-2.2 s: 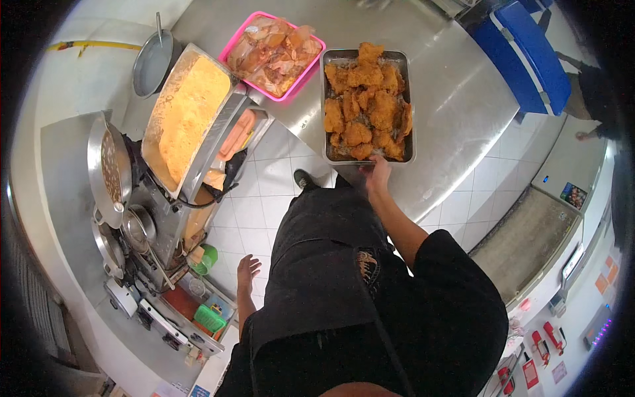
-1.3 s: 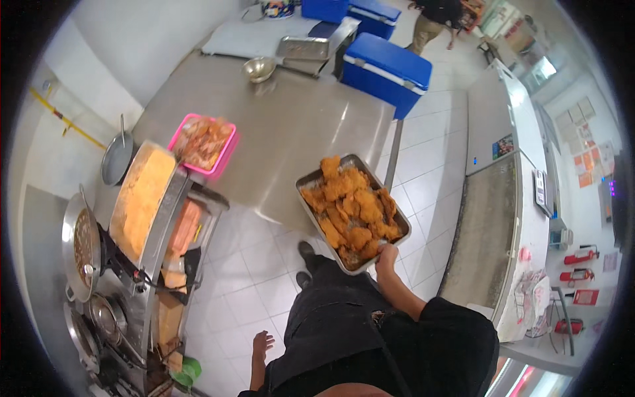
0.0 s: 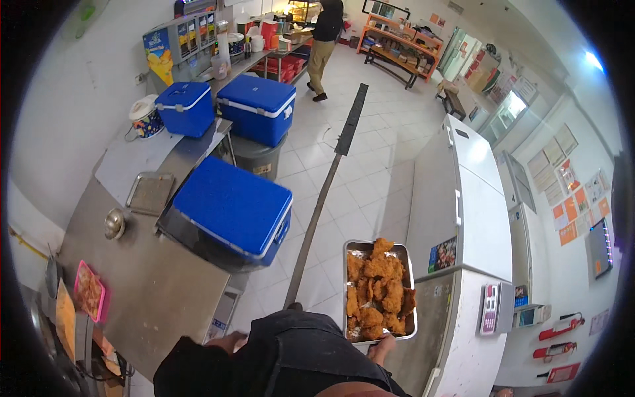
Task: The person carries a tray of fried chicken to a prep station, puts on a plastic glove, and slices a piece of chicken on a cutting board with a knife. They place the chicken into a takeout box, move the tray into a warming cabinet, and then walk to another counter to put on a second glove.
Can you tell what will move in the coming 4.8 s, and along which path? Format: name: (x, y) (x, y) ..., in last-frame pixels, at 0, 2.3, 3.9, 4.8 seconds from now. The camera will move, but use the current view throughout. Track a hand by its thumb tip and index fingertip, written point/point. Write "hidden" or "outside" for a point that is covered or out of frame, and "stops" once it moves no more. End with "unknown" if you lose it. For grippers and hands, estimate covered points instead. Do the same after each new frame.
metal tray of fried chicken: (379, 291) (364, 52) (305, 35) (303, 35)
left hand: (254, 330)/(249, 333) (323, 70)/(322, 72) (302, 35)/(303, 36) (301, 38)/(299, 39)
right hand: (387, 334)/(387, 338) (374, 58)/(375, 58) (310, 35)/(311, 36) (319, 23)/(317, 24)

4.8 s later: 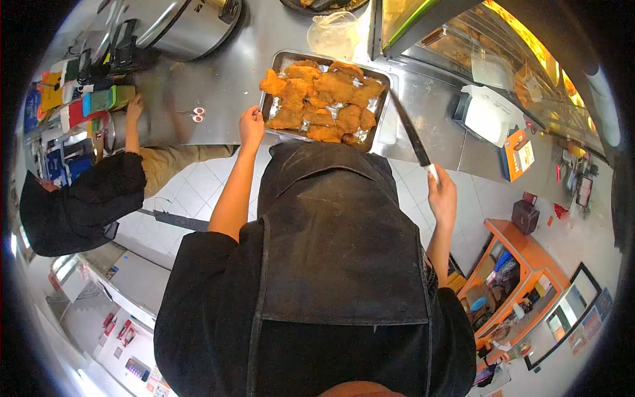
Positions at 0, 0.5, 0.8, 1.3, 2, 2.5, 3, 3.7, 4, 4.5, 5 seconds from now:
metal tray of fried chicken: (323, 102) (333, 101) (332, 101) (333, 100) (330, 103) (330, 101) (268, 106) (222, 96) stops
white-handled knife: (415, 141) (327, 97) (305, 101) (323, 116) (334, 124) (350, 131) (351, 132) (337, 116) (364, 140) (375, 117) (375, 97)
left hand: (259, 112)/(256, 108) (272, 125)/(270, 122) (274, 126)/(270, 122) (272, 126)/(269, 122) (270, 126)/(267, 123) (272, 123)/(268, 117) (218, 134)/(215, 130) (290, 51)/(292, 45) (344, 21)/(344, 16) (302, 54)/(301, 52) (285, 100)/(292, 95)
right hand: (429, 174)/(431, 163) (375, 109)/(363, 100) (345, 102)/(349, 102) (363, 127)/(365, 128) (363, 145)/(365, 142) (391, 157)/(391, 147) (380, 156)/(381, 148) (363, 152)/(368, 145) (372, 182)/(381, 178) (379, 150)/(388, 142) (327, 107)/(332, 101)

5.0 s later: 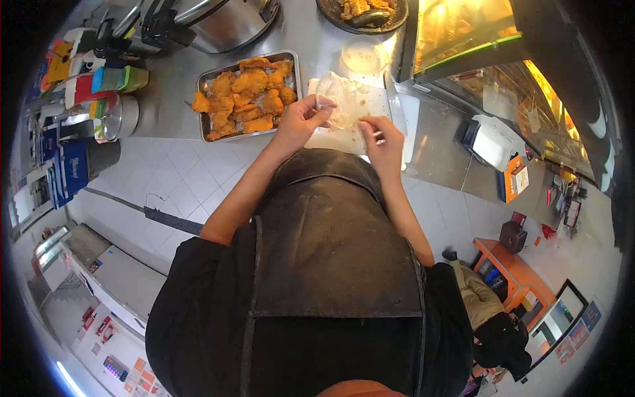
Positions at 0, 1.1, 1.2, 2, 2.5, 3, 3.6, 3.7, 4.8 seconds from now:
white-handled knife: (396, 107) (396, 107) (396, 107) (396, 107) (396, 107) (396, 107) (396, 107) (396, 107) (418, 146)
fried chicken cutlet: hidden hidden hidden hidden hidden (210, 108) (224, 104) (218, 105) (367, 122)
left hand: (331, 110)/(336, 106) (374, 145)/(387, 137) (360, 126)/(383, 118) (203, 72)/(239, 48) (155, 79)/(182, 39) (182, 87)/(199, 77) (232, 116)/(221, 99) (222, 118)/(213, 103) (362, 134)/(367, 117)
right hand: (365, 123)/(369, 118) (395, 134)/(396, 126) (396, 145)/(397, 136) (234, 99)/(233, 95) (205, 114)/(204, 110) (251, 121)/(250, 115) (371, 157)/(370, 154) (379, 158)/(378, 156) (402, 170)/(409, 171)

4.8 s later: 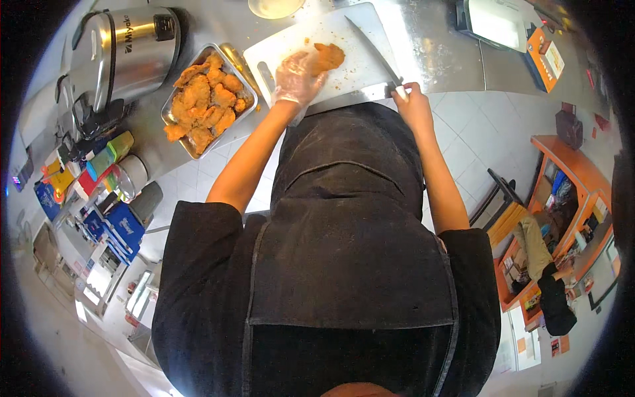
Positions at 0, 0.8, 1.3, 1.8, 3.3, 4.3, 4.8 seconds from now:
white-handled knife: (379, 60) (354, 81) (355, 80) (351, 83) (332, 90) (375, 79) (377, 95)
fried chicken cutlet: (319, 60) (334, 70) (334, 70) (334, 70) (334, 70) (334, 70) (328, 68)
left hand: (326, 74)/(319, 54) (359, 35)/(353, 29) (354, 27)/(353, 19) (348, 25)/(346, 16) (304, 37)/(297, 32) (264, 89)/(266, 82) (306, 90)/(327, 69)
right hand: (395, 91)/(406, 88) (366, 101)/(376, 103) (364, 103)/(375, 103) (364, 107)/(375, 107) (350, 110)/(358, 109) (385, 106)/(395, 109) (385, 129)/(392, 133)

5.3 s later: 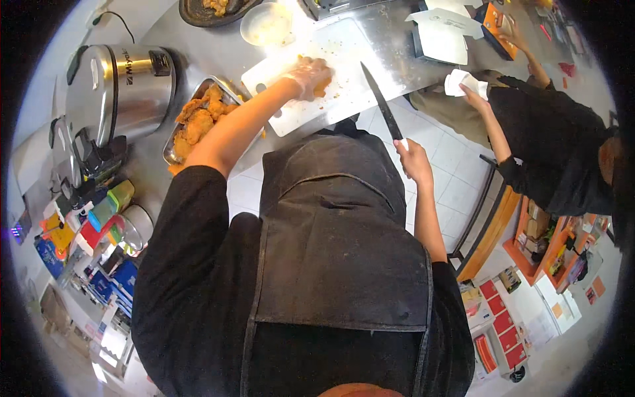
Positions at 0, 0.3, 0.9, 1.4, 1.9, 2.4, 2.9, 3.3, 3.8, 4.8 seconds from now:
white-handled knife: (384, 107) (351, 108) (421, 106) (460, 125) (406, 84) (357, 63) (356, 64) (364, 76) (364, 78) (358, 85)
fried chicken cutlet: (317, 79) (306, 81) (400, 65) (446, 48) stops
fried chicken cutlet: hidden hidden hidden hidden (199, 125) (186, 132) (243, 87) (340, 75) (347, 66) (347, 66)
left hand: (318, 96)/(328, 78) (323, 92)/(304, 66) (407, 88)/(405, 49) (443, 60)/(449, 39) (292, 95)/(282, 84) (207, 134)/(193, 117) (261, 99)/(244, 80) (340, 84)/(322, 67) (347, 37)/(344, 28) (344, 35)/(339, 32)
right hand: (396, 140)/(401, 150) (367, 126)/(373, 139) (425, 113)/(423, 129) (459, 148)/(450, 161) (427, 115)/(428, 127) (386, 90)/(394, 103) (381, 96)/(384, 101) (388, 99)/(393, 101) (382, 95)/(387, 96) (374, 100)/(384, 101)

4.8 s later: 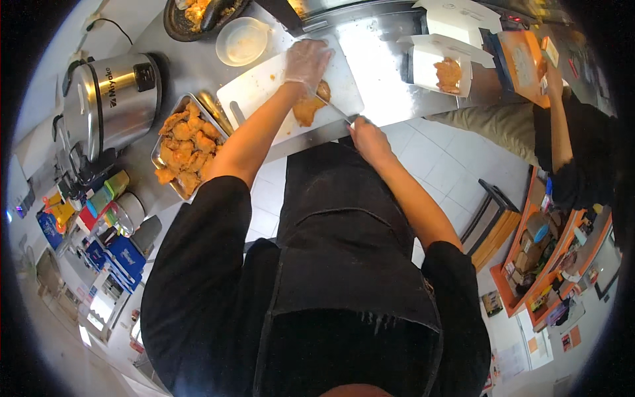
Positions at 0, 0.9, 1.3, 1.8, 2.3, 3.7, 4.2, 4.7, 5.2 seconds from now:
white-handled knife: (335, 109) (326, 113) (316, 122) (312, 125) (377, 128) (322, 119) (356, 134) (338, 122) (484, 90)
fried chicken cutlet: (312, 103) (312, 103) (312, 103) (312, 103) (312, 103) (299, 93) (326, 98) (329, 90) (505, 52)
left hand: (327, 52)/(323, 48) (307, 57)/(304, 50) (292, 64)/(287, 61) (282, 74)/(276, 68) (287, 110)/(288, 80) (303, 108)/(283, 74) (324, 113)/(311, 73) (333, 104)/(317, 70) (488, 60)/(489, 34)
right hand: (349, 128)/(361, 129) (343, 134)/(352, 134) (333, 141)/(344, 140) (334, 142)/(342, 141) (379, 146)/(392, 150) (326, 127)/(337, 141) (365, 150)/(373, 164) (340, 131)/(347, 147) (488, 91)/(469, 101)

